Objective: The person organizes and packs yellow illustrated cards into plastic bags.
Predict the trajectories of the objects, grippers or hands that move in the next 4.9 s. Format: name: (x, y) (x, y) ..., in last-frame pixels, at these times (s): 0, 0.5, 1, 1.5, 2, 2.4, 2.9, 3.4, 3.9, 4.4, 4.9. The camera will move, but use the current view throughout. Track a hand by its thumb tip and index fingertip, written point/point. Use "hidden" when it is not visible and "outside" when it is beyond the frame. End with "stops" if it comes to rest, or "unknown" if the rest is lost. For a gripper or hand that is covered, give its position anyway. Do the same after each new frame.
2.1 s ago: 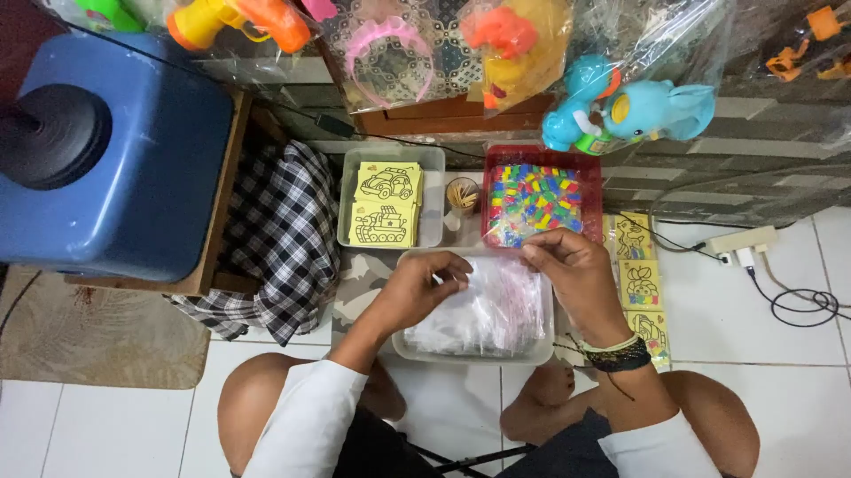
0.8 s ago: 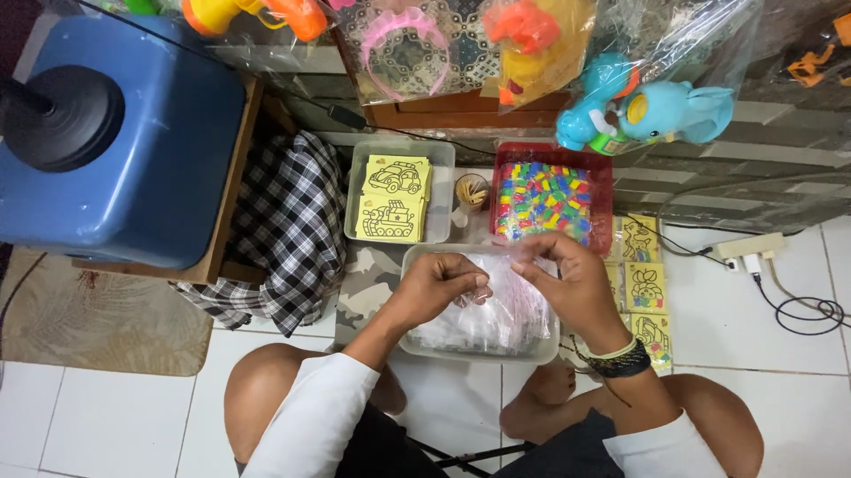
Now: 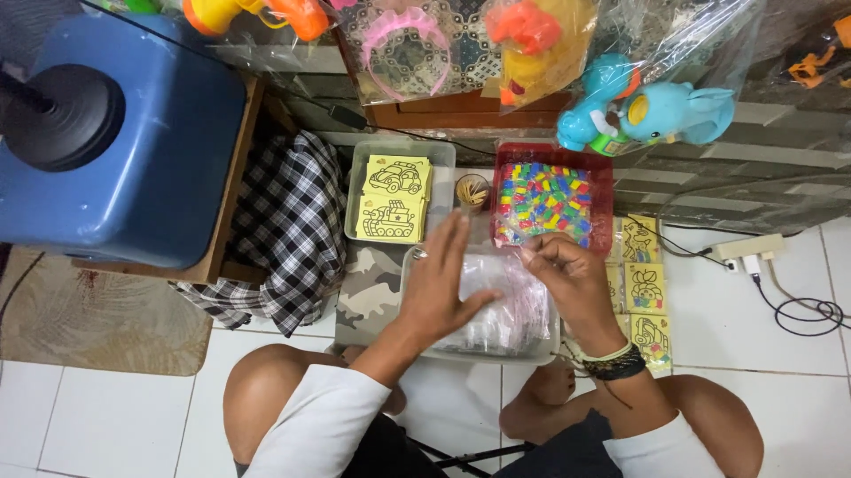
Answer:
yellow car card: (396, 177) (396, 177) (396, 177) (396, 177) (396, 177) (389, 176) (423, 211) (586, 194) (535, 219) (523, 226) (522, 228)
clear plastic bag: (501, 268) (494, 278) (499, 278) (489, 271) (372, 202) (337, 196) (356, 198) (451, 247) (491, 273) stops
left hand: (499, 292)/(469, 218) (482, 292)/(501, 252) (484, 294)/(494, 267) (473, 285)/(481, 273) (360, 212)/(361, 199) (333, 210)/(335, 197) (351, 205)/(351, 192) (444, 265)/(446, 261) (478, 288)/(484, 275) (472, 289)/(487, 274) (472, 288)/(487, 263)
right hand: (524, 257)/(529, 271) (476, 306)/(488, 264) (502, 281)/(508, 280) (511, 269)/(511, 256) (415, 215)/(412, 209) (408, 191)/(416, 186) (448, 206)/(458, 206) (628, 213)/(638, 204) (577, 222)/(579, 217) (564, 226)/(565, 217) (564, 226)/(567, 204)

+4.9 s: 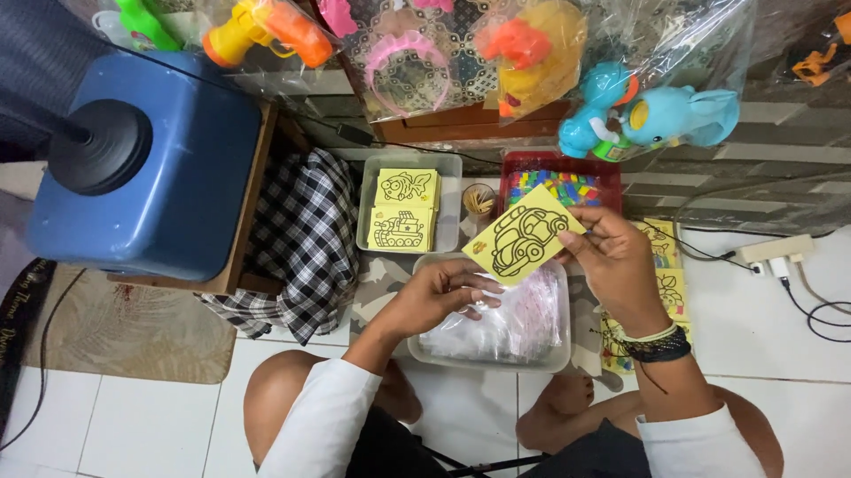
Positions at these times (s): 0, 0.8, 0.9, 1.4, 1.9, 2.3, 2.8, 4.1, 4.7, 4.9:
yellow car card: (523, 235) (495, 278) (490, 283) (484, 297) (462, 278) (459, 270) (453, 266) (489, 281) stops
clear plastic bag: (489, 280) (498, 273) (494, 275) (490, 281) (469, 265) (464, 255) (459, 251) (494, 271) stops
small packet of colored pieces: hidden hidden hidden hidden hidden hidden (561, 217) (513, 251) (494, 280) (493, 292)
left hand: (477, 295)/(492, 270) (481, 291)/(482, 286) (480, 289)/(480, 287) (484, 300)/(492, 284) (456, 279)/(457, 267) (450, 269)/(452, 261) (447, 266)/(450, 259) (479, 287)/(476, 287) (477, 285)/(477, 283) (481, 284)/(482, 281)
right hand: (564, 232)/(567, 211) (519, 263)/(519, 252) (514, 270)/(513, 260) (518, 272)/(511, 269) (528, 254)/(528, 248) (537, 230)/(551, 221) (565, 229)/(560, 217) (528, 248)/(513, 241) (514, 273)/(504, 247) (515, 263)/(509, 253)

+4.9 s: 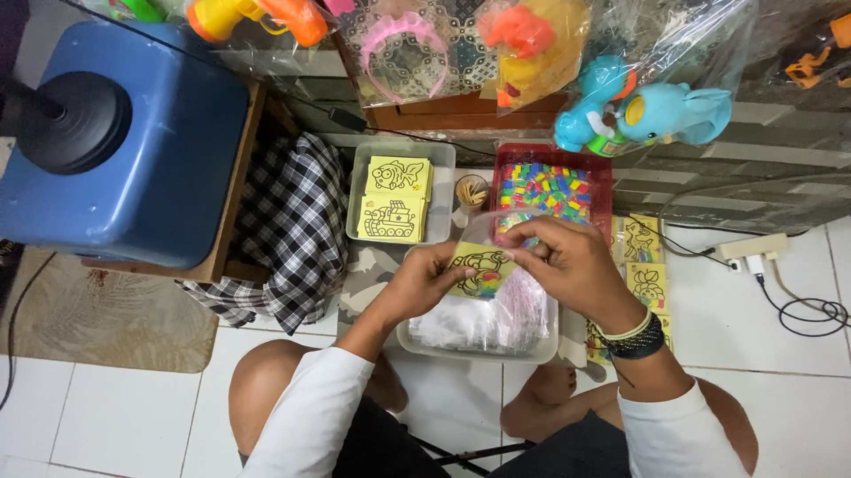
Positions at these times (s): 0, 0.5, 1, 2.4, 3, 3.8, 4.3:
yellow car card: (479, 271) (415, 212) (403, 212) (480, 268) (474, 274) (486, 263) (496, 269)
clear plastic bag: (485, 259) (425, 204) (405, 198) (485, 258) (480, 260) (489, 250) (504, 252)
small packet of colored pieces: (488, 283) (437, 225) (419, 225) (485, 278) (484, 290) (500, 278) (506, 290)
left hand: (476, 275)/(477, 272) (408, 222)/(408, 205) (393, 218)/(396, 204) (462, 273)/(462, 272) (467, 277)/(469, 276) (475, 228)/(484, 224) (494, 259)/(491, 201)
right hand: (513, 254)/(507, 243) (493, 201)/(492, 193) (480, 186)/(483, 175) (531, 234)/(508, 243) (516, 231)/(509, 211) (521, 239)/(515, 231) (537, 239)/(545, 221)

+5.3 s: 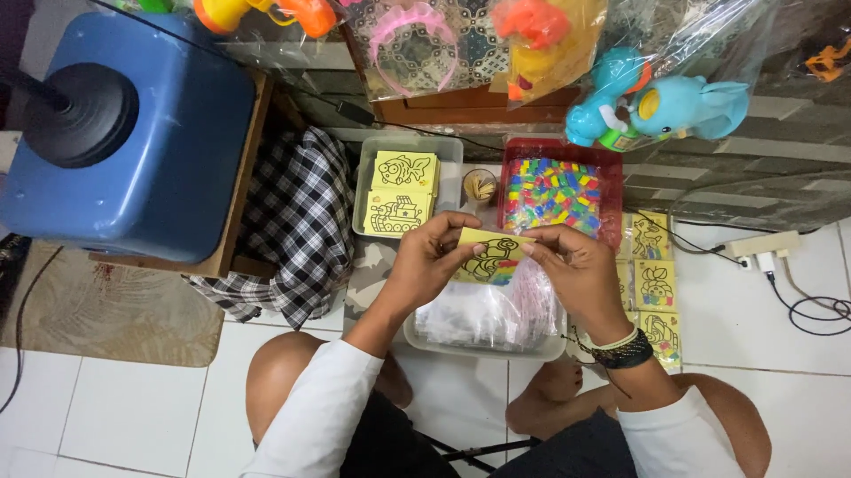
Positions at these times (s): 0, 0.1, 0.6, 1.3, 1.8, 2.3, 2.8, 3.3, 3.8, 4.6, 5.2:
yellow car card: (491, 256) (489, 256) (501, 263) (496, 254) (494, 255) (497, 254) (522, 250) (721, 244) (655, 282) (656, 230) (661, 226)
clear plastic bag: (491, 255) (489, 255) (501, 262) (497, 249) (494, 254) (497, 252) (522, 250) (721, 244) (655, 282) (656, 230) (661, 226)
small packet of colored pieces: (504, 272) (504, 270) (526, 278) (512, 273) (511, 270) (518, 263) (552, 270) (748, 272) hidden hidden hidden
left hand: (481, 251)/(483, 226) (477, 251)/(478, 229) (475, 249)/(474, 240) (472, 244)/(470, 196) (475, 245)/(481, 221) (473, 238)/(472, 232) (487, 231)/(487, 221) (496, 246)/(501, 234) (459, 248)/(463, 236) (421, 255)/(426, 243) (423, 261)/(425, 247)
right hand: (523, 248)/(523, 235) (521, 246)/(525, 237) (530, 238)/(529, 225) (517, 247)/(541, 197) (525, 244)/(524, 222) (525, 241)/(525, 241) (550, 243)/(556, 231) (759, 241)/(770, 233) (671, 283)/(674, 280) (670, 236)/(673, 226) (645, 245)/(666, 233)

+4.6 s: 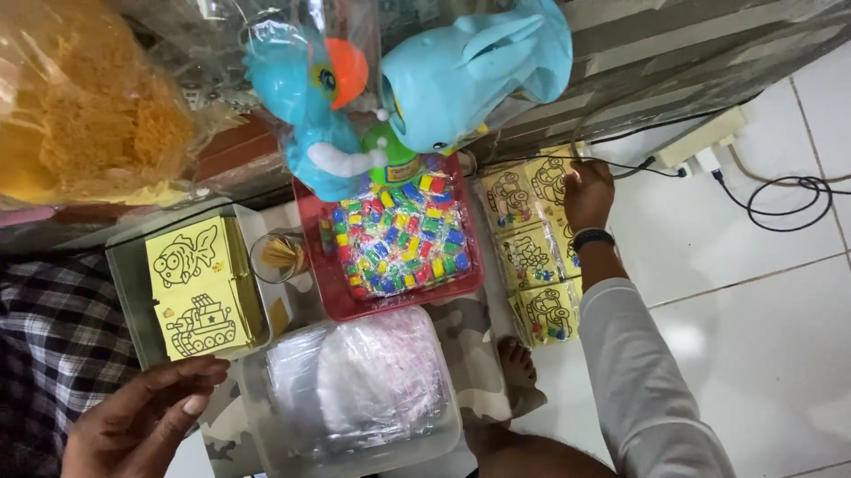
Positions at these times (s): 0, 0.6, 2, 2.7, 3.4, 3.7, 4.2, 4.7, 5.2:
clear plastic bag: hidden hidden (342, 353) (322, 366) (307, 383) (290, 384) (309, 373) (302, 359) (136, 351)
left hand: (195, 406)/(208, 376) (203, 409)/(212, 379) (297, 405)/(297, 359) (282, 382)/(289, 361) (275, 406)/(287, 391) (266, 407)/(276, 392) (275, 412)/(293, 380) (280, 393)/(288, 382) (107, 386)/(114, 362)
right hand: (571, 178)/(570, 165) (547, 199)/(565, 176) (362, 369)/(354, 315) (323, 364)/(315, 354) (294, 361)/(292, 340) (270, 405)/(258, 368) (298, 380)/(298, 373) (318, 352)/(315, 346) (294, 315)/(284, 298)

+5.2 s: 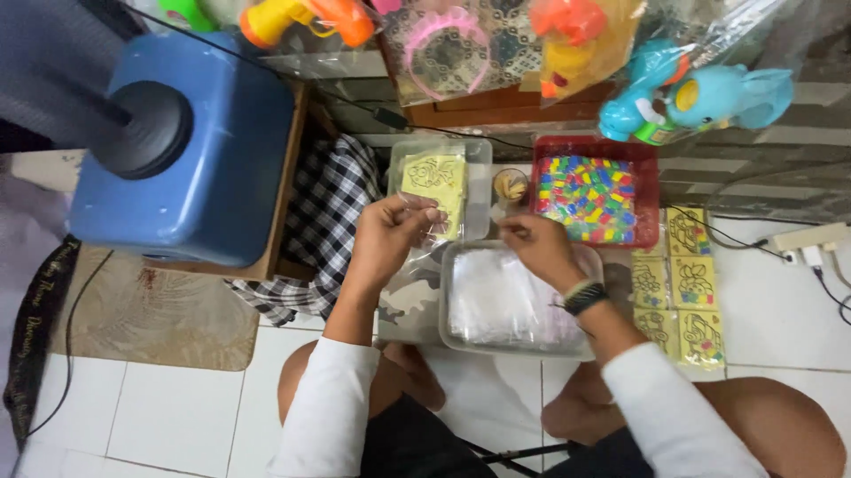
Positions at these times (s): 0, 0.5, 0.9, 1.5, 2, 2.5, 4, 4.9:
yellow tank card: (439, 216) (439, 216) (439, 216) (432, 217) (537, 193) (593, 202) (516, 287) (504, 242)
clear plastic bag: (440, 206) (412, 185) (408, 186) (407, 186) (431, 190) (502, 249) (519, 276) (508, 229)
left hand: (434, 215)/(436, 204) (408, 200)/(410, 188) (408, 202)/(412, 188) (406, 201)/(407, 189) (431, 209)/(432, 196) (510, 266)/(512, 258) (523, 274)/(526, 256) (495, 246)/(493, 238)
right hand: (503, 240)/(500, 226) (455, 212)/(454, 182) (455, 213)/(461, 188) (445, 197)/(447, 194) (572, 196)/(579, 177) (626, 204)/(625, 195) (528, 267)/(527, 259) (607, 204)/(607, 194)

